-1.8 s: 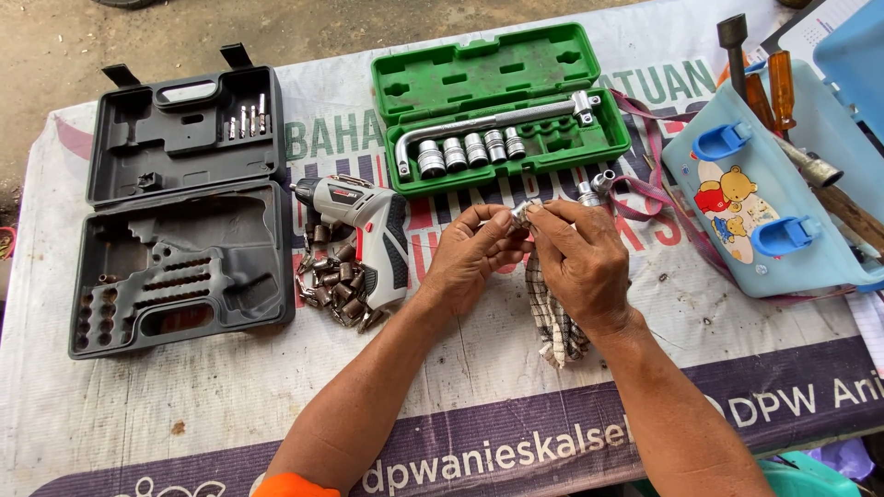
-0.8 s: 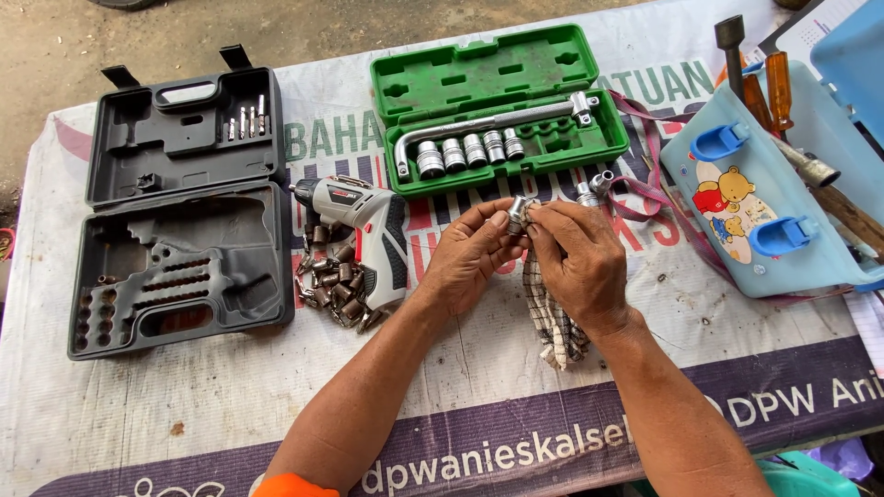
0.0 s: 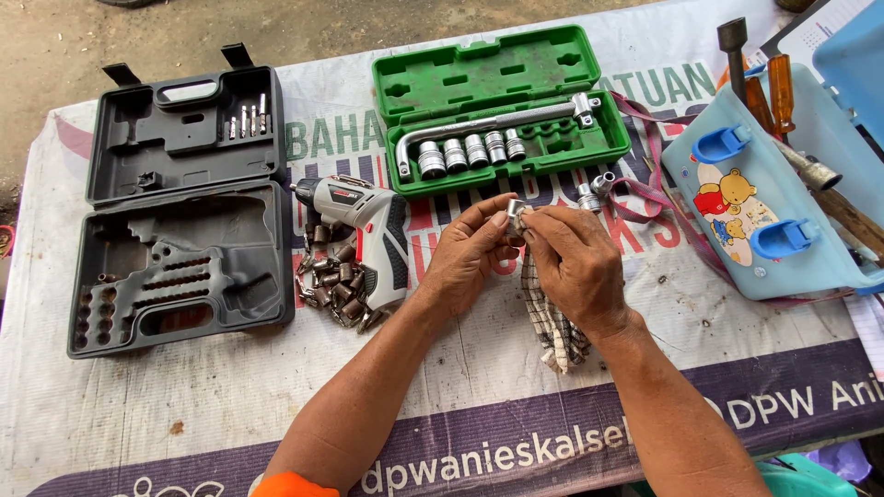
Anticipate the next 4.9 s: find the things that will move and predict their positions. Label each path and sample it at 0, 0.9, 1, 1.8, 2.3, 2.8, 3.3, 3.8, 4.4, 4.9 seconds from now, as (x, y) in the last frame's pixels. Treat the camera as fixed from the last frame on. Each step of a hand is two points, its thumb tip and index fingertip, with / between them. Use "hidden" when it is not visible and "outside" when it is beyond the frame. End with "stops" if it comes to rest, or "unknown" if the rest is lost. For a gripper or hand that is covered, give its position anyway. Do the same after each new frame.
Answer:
small chrome socket: (514, 215) (505, 225) (514, 215) (513, 213) (512, 211) (509, 219) (513, 219) (520, 215) (509, 151) (539, 136)
left hand: (504, 215)/(512, 196) (521, 233)/(514, 205) (523, 232)/(514, 202) (508, 217)/(507, 192) (510, 217)/(508, 185) (525, 245)/(509, 199) (521, 241)/(509, 197) (534, 234)/(513, 189) (536, 168)/(526, 118) (544, 157)/(540, 116)

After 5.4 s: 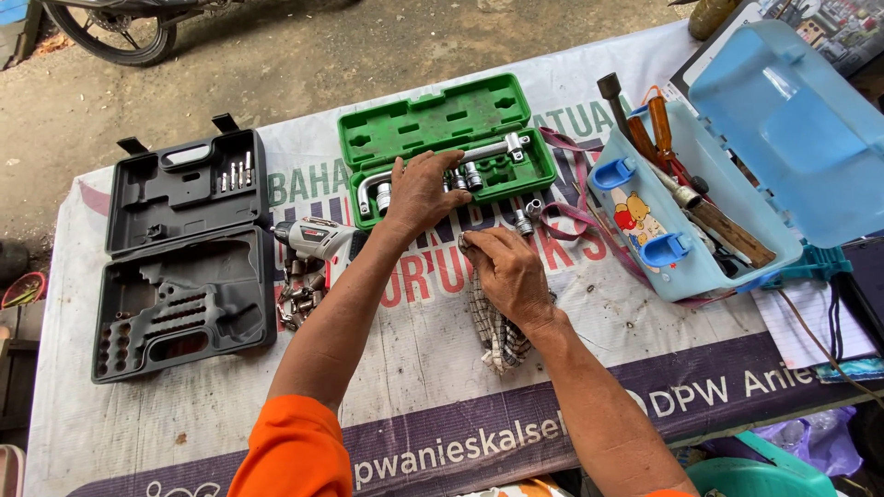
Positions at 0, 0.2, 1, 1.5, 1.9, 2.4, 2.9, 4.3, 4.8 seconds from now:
small chrome socket: (471, 175) (472, 176) (490, 171) (489, 171) (489, 171) (489, 171) (489, 173) (472, 176) (472, 176)
checkered cloth rag: (493, 320) (494, 320) (494, 319) (495, 319) (497, 320) (497, 321) (496, 321) (496, 322) (522, 300)
left hand: (469, 195)/(461, 150) (467, 192)/(460, 146) (497, 185)/(490, 128) (481, 183)/(467, 127) (467, 190)/(463, 137) (464, 193)/(451, 136) (497, 188)/(477, 127) (469, 204)/(458, 146) (477, 235)/(481, 198)
right hand: (467, 251)/(464, 238) (467, 250)/(465, 238) (468, 251)/(464, 239) (467, 252)/(463, 239) (470, 250)/(464, 240) (469, 251)/(462, 241) (465, 252)/(463, 240) (468, 252)/(462, 241) (523, 227)/(520, 217)

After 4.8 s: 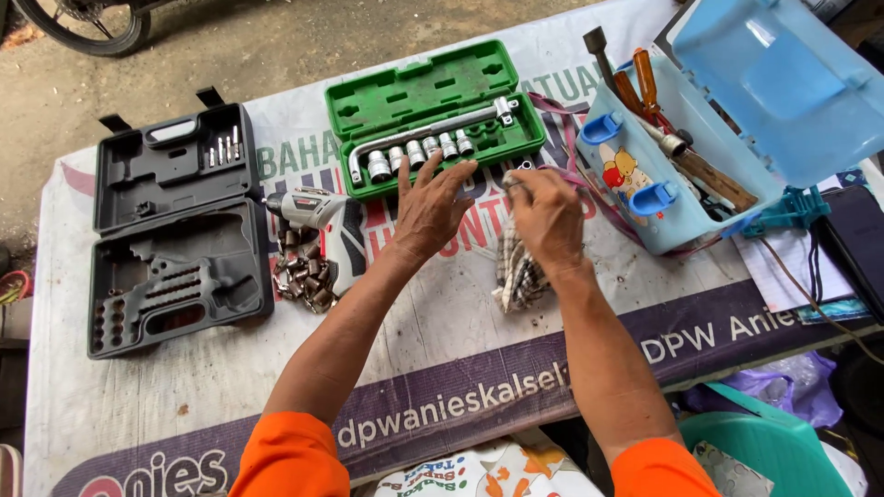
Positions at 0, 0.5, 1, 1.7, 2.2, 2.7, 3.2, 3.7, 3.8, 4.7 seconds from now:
small chrome socket: (525, 167) (525, 167) (531, 166) (456, 199) (456, 191) (457, 191) (456, 196) (456, 190) (457, 194) (446, 189)
checkered cloth rag: (517, 262) (531, 255) (529, 254) (507, 267) (489, 268) (487, 265) (485, 263) stops
left hand: (470, 201)/(473, 161) (510, 196)/(506, 149) (530, 174)/(530, 128) (468, 210)/(453, 182) (458, 204)/(450, 177) (457, 206)/(453, 183) (462, 205)/(460, 182) (454, 196)/(456, 182) (455, 194)/(461, 181) (459, 203)/(455, 182)
right hand: (515, 190)/(512, 180) (549, 179)/(547, 168) (545, 178)/(545, 165) (496, 191)/(492, 181) (471, 199)/(468, 188) (469, 200)/(464, 188) (468, 197)/(466, 184) (467, 195)/(466, 181) (464, 198)/(466, 183) (465, 201)/(461, 186)

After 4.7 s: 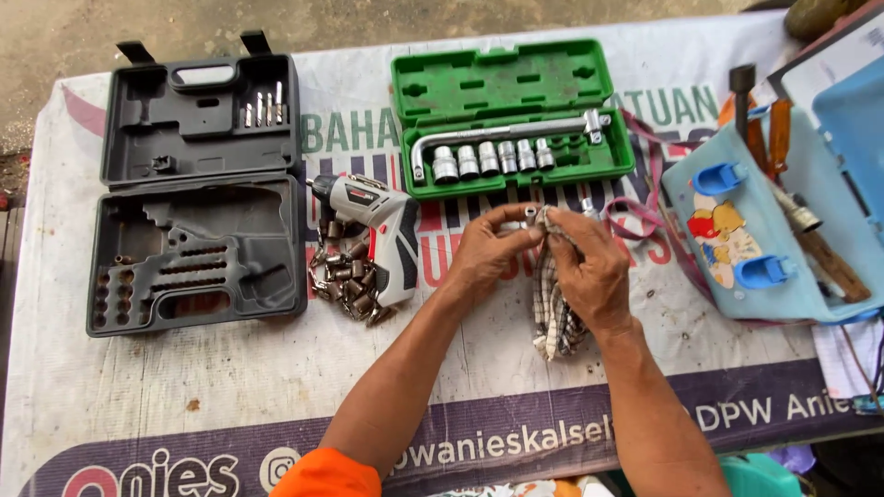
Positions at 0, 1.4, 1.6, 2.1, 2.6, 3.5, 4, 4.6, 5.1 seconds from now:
small chrome socket: (532, 215) (511, 234) (509, 228) (505, 225) (511, 223) stops
checkered cloth rag: (554, 302) (536, 319) (537, 318) (542, 310) (544, 309) (539, 312) (538, 316) (538, 312) (539, 308)
left hand: (541, 233)/(535, 205) (512, 242)/(513, 218) (512, 242)/(510, 214) (513, 238)/(506, 208) (512, 235)/(503, 207) (510, 231)/(510, 207) (509, 229)/(509, 203) (511, 231)/(510, 206) (521, 242)/(515, 209)
right hand: (550, 232)/(548, 215) (529, 247)/(530, 227) (524, 249)/(525, 233) (525, 241)/(527, 220) (527, 241)/(534, 219) (530, 237)/(527, 220) (527, 240)/(524, 221) (525, 236)/(521, 221) (529, 232)/(535, 222)

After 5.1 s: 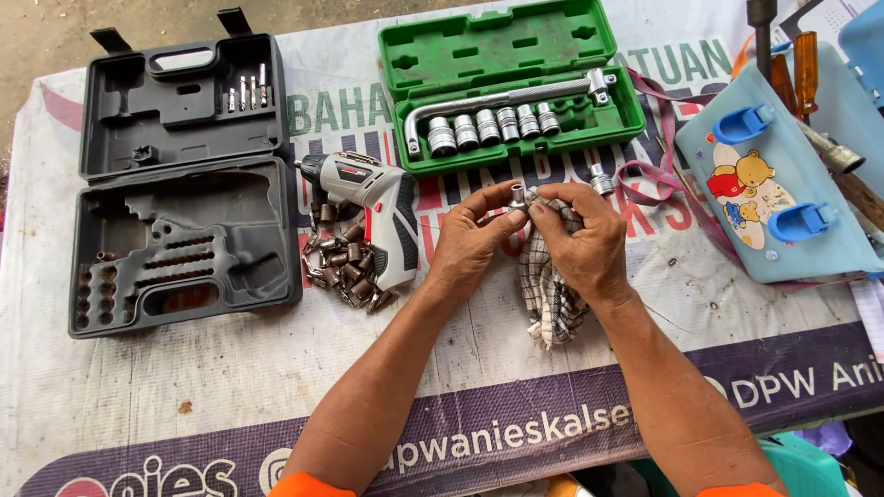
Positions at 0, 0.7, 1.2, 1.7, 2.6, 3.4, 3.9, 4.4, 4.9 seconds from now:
left hand: (526, 215)/(517, 182) (528, 218)/(524, 186) (521, 221)/(517, 177) (528, 222)/(518, 180) (505, 200)/(497, 167) (500, 198)/(499, 179) (502, 197)/(501, 184) (517, 208)/(515, 191) (511, 203)/(510, 190)
right hand: (534, 204)/(540, 193) (533, 205)/(536, 193) (536, 208)/(533, 198) (535, 206)/(534, 195) (525, 215)/(524, 203) (523, 220)/(523, 205) (533, 211)/(535, 197) stops

